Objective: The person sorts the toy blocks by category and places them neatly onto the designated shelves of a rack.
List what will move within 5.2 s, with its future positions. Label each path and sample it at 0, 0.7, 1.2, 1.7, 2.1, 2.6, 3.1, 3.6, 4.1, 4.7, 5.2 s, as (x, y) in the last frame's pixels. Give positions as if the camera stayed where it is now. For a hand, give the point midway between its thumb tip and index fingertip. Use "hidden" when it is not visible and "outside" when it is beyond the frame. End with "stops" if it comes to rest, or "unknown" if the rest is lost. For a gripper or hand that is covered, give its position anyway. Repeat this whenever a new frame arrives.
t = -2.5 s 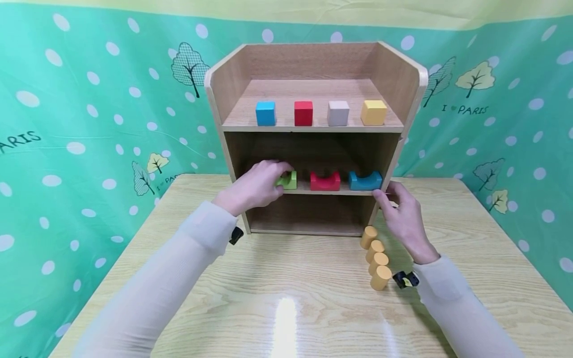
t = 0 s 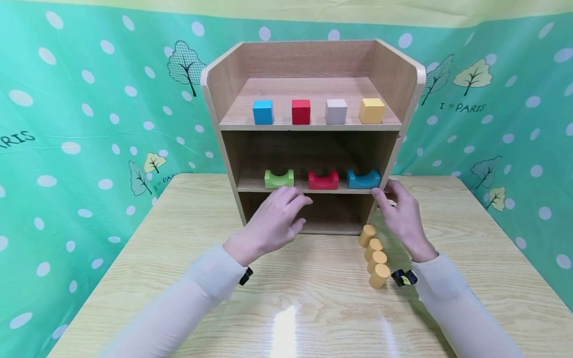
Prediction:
left hand: (304, 211) (333, 233) (346, 238) (358, 238) (364, 235) (367, 237) (368, 238) (367, 236) (366, 236) (362, 237) (360, 238)

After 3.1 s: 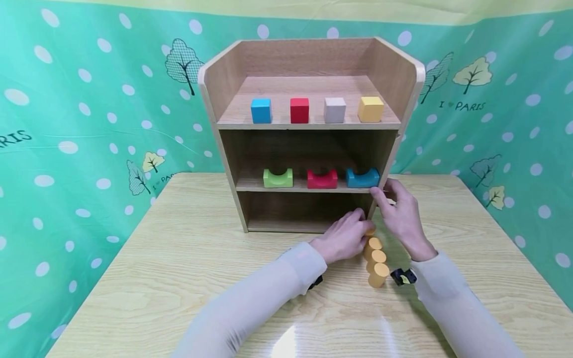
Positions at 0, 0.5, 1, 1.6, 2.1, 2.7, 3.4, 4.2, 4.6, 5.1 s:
orange wooden cylinder: (370, 233) (368, 232) (365, 233) (359, 235) (358, 237) (358, 236) (352, 222) (345, 218) stops
left hand: (368, 237) (367, 235) (365, 235) (361, 237) (359, 237) (358, 238) (352, 223) (346, 218) stops

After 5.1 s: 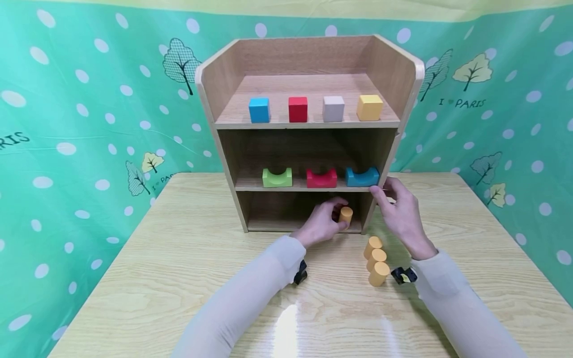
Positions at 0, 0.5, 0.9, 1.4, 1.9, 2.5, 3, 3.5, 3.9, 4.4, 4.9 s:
left hand: (346, 215) (338, 214) (337, 218) (347, 229) (358, 237) (369, 244) (374, 248) (373, 248) (370, 246) stops

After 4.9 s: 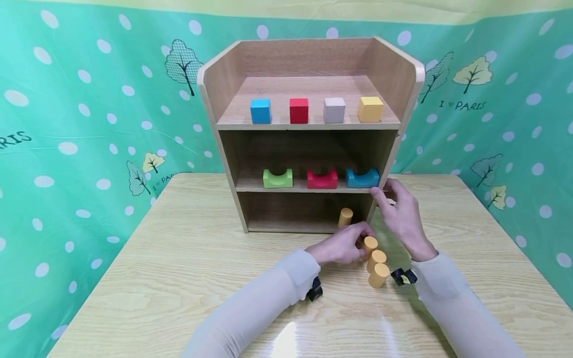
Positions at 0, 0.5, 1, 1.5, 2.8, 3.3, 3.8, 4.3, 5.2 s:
orange wooden cylinder: (369, 247) (365, 248) (359, 247) (348, 242) (328, 223) (325, 218) stops
left hand: (368, 248) (364, 248) (358, 248) (347, 243) (326, 222) (323, 217) (322, 217) (321, 216) (314, 222)

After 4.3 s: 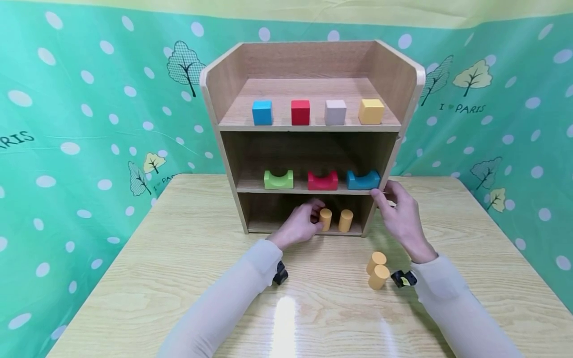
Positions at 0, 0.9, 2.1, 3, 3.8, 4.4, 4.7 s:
left hand: (322, 217) (314, 224) (343, 243) (364, 251) (371, 257) (375, 261) (377, 261)

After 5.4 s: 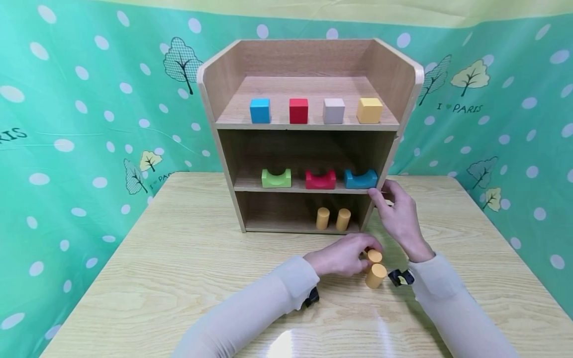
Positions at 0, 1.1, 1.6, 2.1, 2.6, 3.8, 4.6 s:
orange wooden cylinder: (373, 259) (371, 259) (371, 258) (370, 259) (362, 259) (334, 249) (318, 236)
left hand: (376, 261) (370, 260) (372, 262) (370, 262) (363, 260) (334, 251) (316, 237)

